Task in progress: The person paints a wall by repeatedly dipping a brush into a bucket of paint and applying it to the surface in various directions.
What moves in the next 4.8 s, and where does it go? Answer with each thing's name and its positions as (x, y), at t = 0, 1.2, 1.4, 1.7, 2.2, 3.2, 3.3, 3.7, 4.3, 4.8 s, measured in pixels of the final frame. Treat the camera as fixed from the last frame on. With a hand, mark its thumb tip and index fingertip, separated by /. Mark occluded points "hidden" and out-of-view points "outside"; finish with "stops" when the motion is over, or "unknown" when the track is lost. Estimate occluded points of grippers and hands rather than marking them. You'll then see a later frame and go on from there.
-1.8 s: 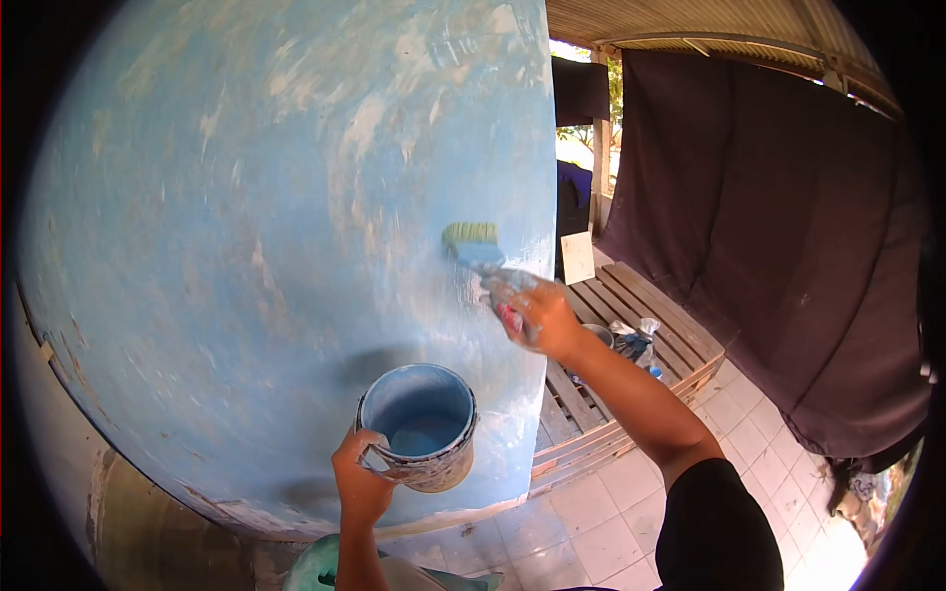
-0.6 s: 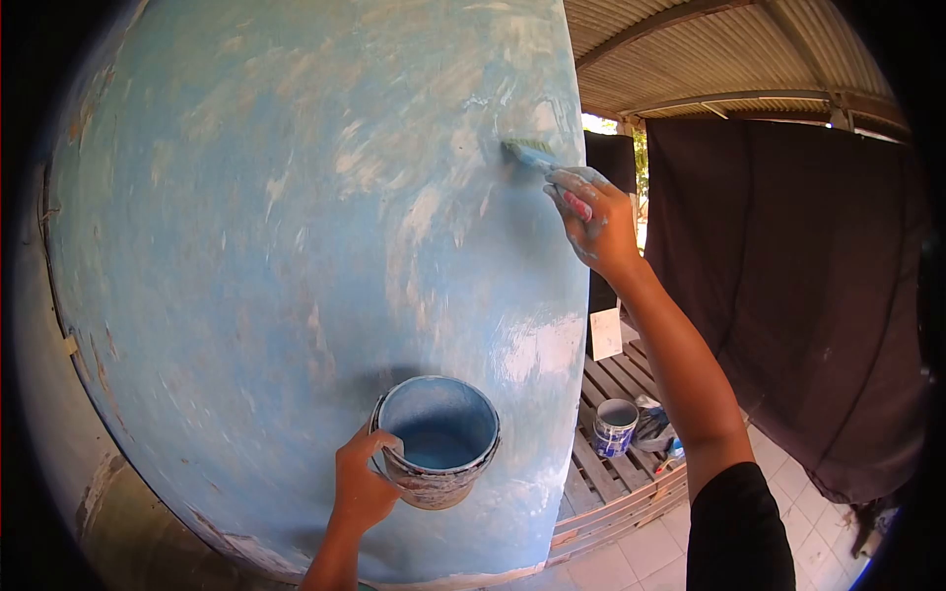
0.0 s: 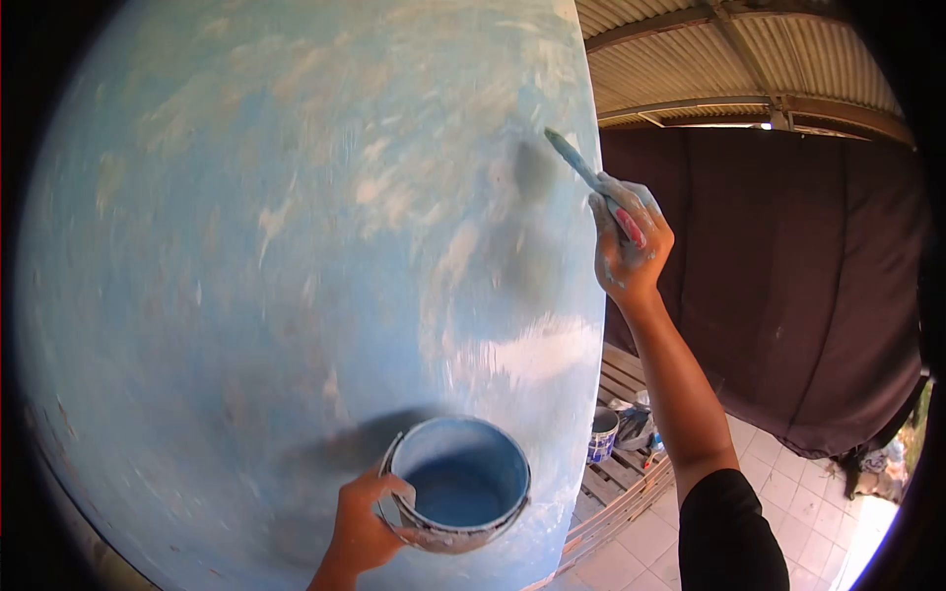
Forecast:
paint-splattered bucket: (458, 485) (452, 391) (453, 394) (458, 400) (457, 452) (459, 434) stops
blue paintbrush with red handle tip: (594, 182) (627, 315) (622, 254) (604, 279) (596, 332) (624, 325) (612, 288) (637, 313) (621, 313) (614, 361)
left hand: (439, 530)/(407, 499) (423, 439)/(390, 397) (422, 444)/(392, 396) (428, 447)/(397, 405) (426, 485)/(404, 447) (423, 464)/(404, 424) (421, 467)/(404, 426) (424, 467)/(407, 425) stops
right hand: (591, 193)/(595, 183) (655, 310)/(652, 318) (649, 249)/(644, 257) (630, 279)/(622, 284) (619, 333)/(612, 340) (639, 321)/(635, 321) (642, 296)/(636, 295) (661, 317)/(657, 316) (640, 315)/(638, 315) (629, 361)/(637, 370)

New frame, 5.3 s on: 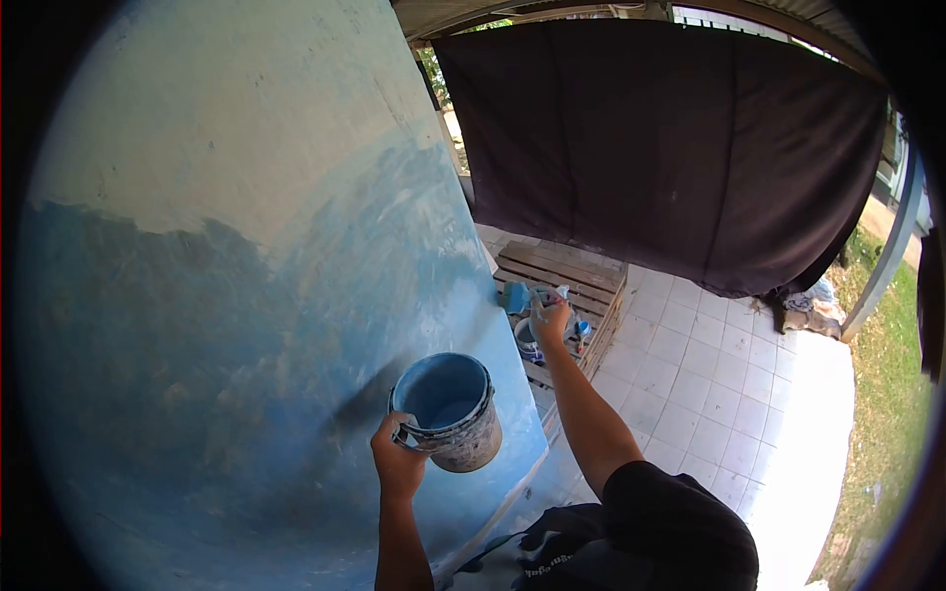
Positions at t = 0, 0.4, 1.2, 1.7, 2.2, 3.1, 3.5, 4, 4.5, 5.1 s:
paint-splattered bucket: (446, 411) (447, 411) (447, 415) (448, 415) (445, 411) (440, 413) (439, 413) (438, 411) (434, 386) (437, 384)
blue paintbrush with red handle tip: (529, 298) (526, 300) (519, 334) (506, 329) (466, 283) (491, 313) (479, 302) (470, 292) (491, 293) (454, 380)
right hand: (534, 294)/(535, 295) (538, 299)/(535, 300) (530, 333)/(528, 334) (520, 327)/(515, 327) (488, 286)/(480, 285) (503, 312)/(495, 313) (488, 307)/(481, 305) (484, 292)/(473, 294) (514, 287)/(499, 282) (452, 389)/(449, 373)

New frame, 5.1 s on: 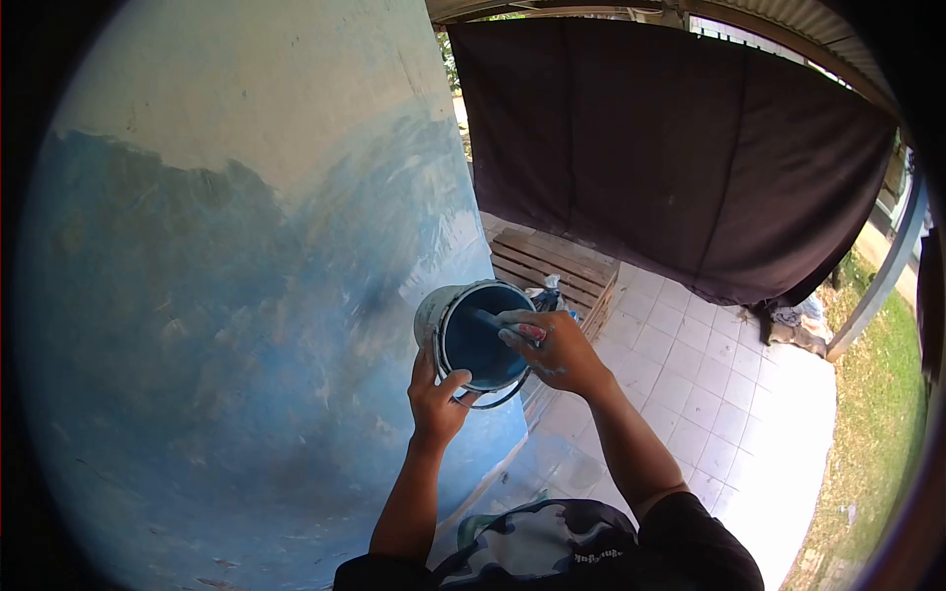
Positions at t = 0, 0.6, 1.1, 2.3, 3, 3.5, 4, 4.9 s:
paint-splattered bucket: (473, 337) (482, 329) (497, 325) (466, 340) (341, 323) (247, 315) (254, 312) (254, 322)
blue paintbrush with red handle tip: (508, 327) (491, 325) (493, 323) (514, 326) (393, 1) outside outside (317, 118)
left hand: (482, 385)/(466, 380) (494, 383)/(479, 375) (501, 380)/(487, 370) (461, 387)/(437, 367) (308, 364)/(271, 325) (213, 365)/(174, 315) (227, 358)/(190, 319) (237, 371)/(200, 336)
right hand: (507, 337)/(502, 318) (491, 332)/(492, 320) (489, 330)/(489, 318) (533, 339)/(522, 318) outside/(412, 3) outside outside (322, 122)/(313, 120)

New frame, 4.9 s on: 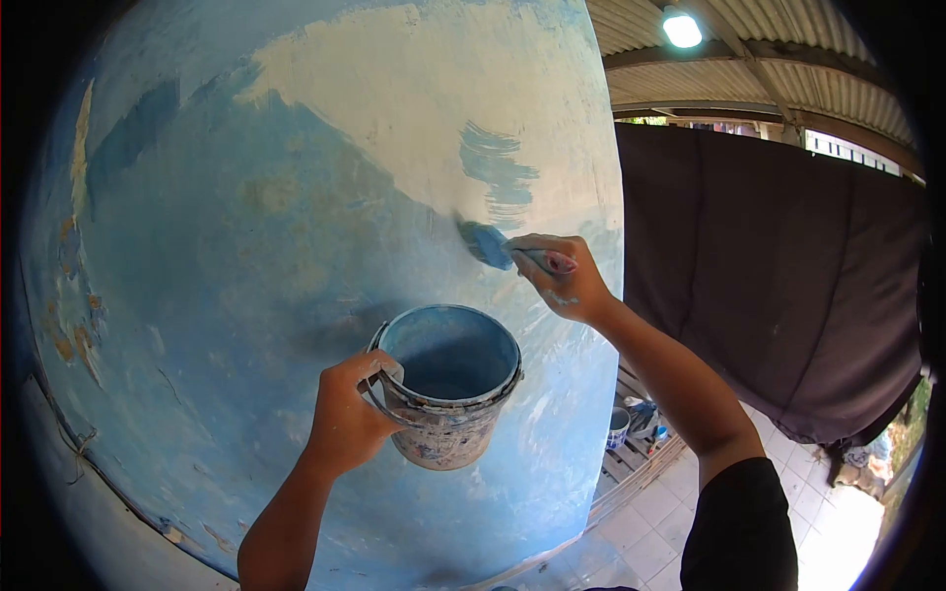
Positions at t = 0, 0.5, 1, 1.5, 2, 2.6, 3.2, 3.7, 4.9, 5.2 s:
paint-splattered bucket: (446, 386) (443, 385) (450, 384) (462, 377) (473, 376) (476, 378) (469, 373) (462, 371) (470, 370) (481, 361)
blue paintbrush with red handle tip: (516, 253) (549, 250) (597, 224) (618, 195) (626, 182) (630, 218) (599, 245) (595, 257) (622, 232) (621, 281)
left hand: (419, 412)/(401, 381) (421, 413)/(403, 380) (422, 411)/(403, 379) (428, 405)/(414, 369) (437, 404)/(420, 365) (440, 406)/(425, 364) (432, 404)/(417, 370) (434, 404)/(414, 370) (440, 406)/(425, 372) (453, 406)/(437, 374)
right hand: (520, 258)/(512, 253) (551, 257)/(547, 245) (599, 220)/(595, 220) (620, 195)/(614, 194) (632, 179)/(624, 176) (638, 212)/(631, 214) (608, 246)/(600, 242) (602, 257)/(596, 252) (627, 230)/(620, 226) (627, 275)/(621, 278)

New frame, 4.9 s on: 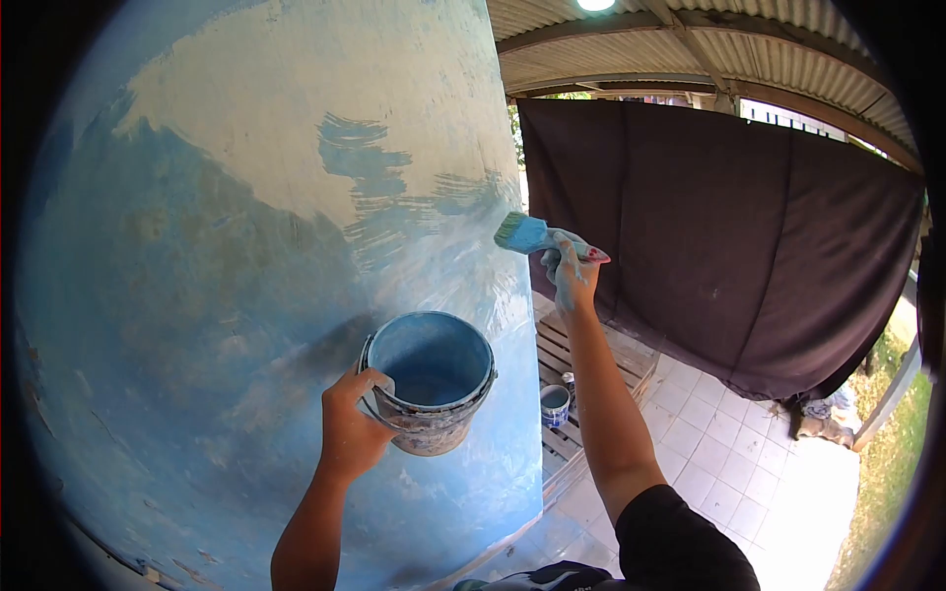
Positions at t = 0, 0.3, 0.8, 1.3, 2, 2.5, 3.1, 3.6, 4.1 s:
paint-splattered bucket: (429, 381) (436, 372) (474, 366) (481, 363) (457, 379) (343, 357) (247, 294) (226, 319) (224, 346)
blue paintbrush with red handle tip: (550, 239) (553, 278) (550, 325) (506, 377) (484, 370) (350, 303) (278, 75) (279, 70) (297, 141)
left hand: (408, 415)/(392, 389) (418, 412)/(402, 388) (464, 417)/(446, 401) (473, 412)/(463, 409) (448, 427)/(424, 402) (333, 399)/(299, 366) (212, 316)/(200, 275) (201, 340)/(180, 307) (200, 373)/(182, 334)
right hand: (554, 238)/(547, 234) (558, 272)/(553, 274) (562, 315)/(554, 308) (508, 391)/(497, 374) (491, 389)/(483, 369) (363, 327)/(353, 308) (269, 68)/(284, 72) (276, 67)/(292, 66) (295, 143)/(298, 139)

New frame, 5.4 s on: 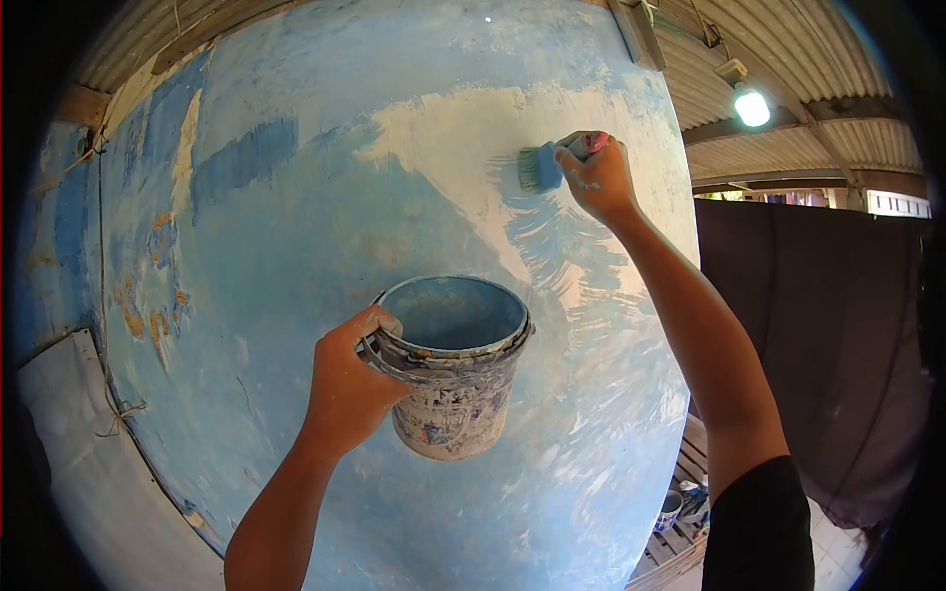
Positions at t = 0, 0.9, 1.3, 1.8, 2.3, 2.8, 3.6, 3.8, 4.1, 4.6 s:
paint-splattered bucket: (451, 365) (489, 346) (497, 338) (517, 333) (537, 344) (548, 351) (603, 351) (626, 346) (633, 346) (643, 346)
blue paintbrush with red handle tip: (560, 160) (616, 174) (622, 161) (626, 180) (661, 227) (678, 238) (707, 245) (708, 246) (724, 238) (719, 275)
left hand: (415, 378)/(400, 340) (459, 351)/(442, 312) (467, 347)/(451, 304) (487, 342)/(472, 304) (516, 352)/(498, 314) (523, 360)/(506, 321) (583, 356)/(566, 319) (605, 351)/(591, 315) (609, 352)/(600, 315) (621, 358)/(609, 318)
right hand: (558, 150)/(564, 153) (616, 166)/(620, 171) (622, 157)/(623, 160) (628, 176)/(629, 180) (662, 221)/(659, 223) (674, 232)/(671, 234) (706, 242)/(703, 241) (709, 241)/(705, 242) (724, 232)/(720, 234) (719, 270)/(715, 270)

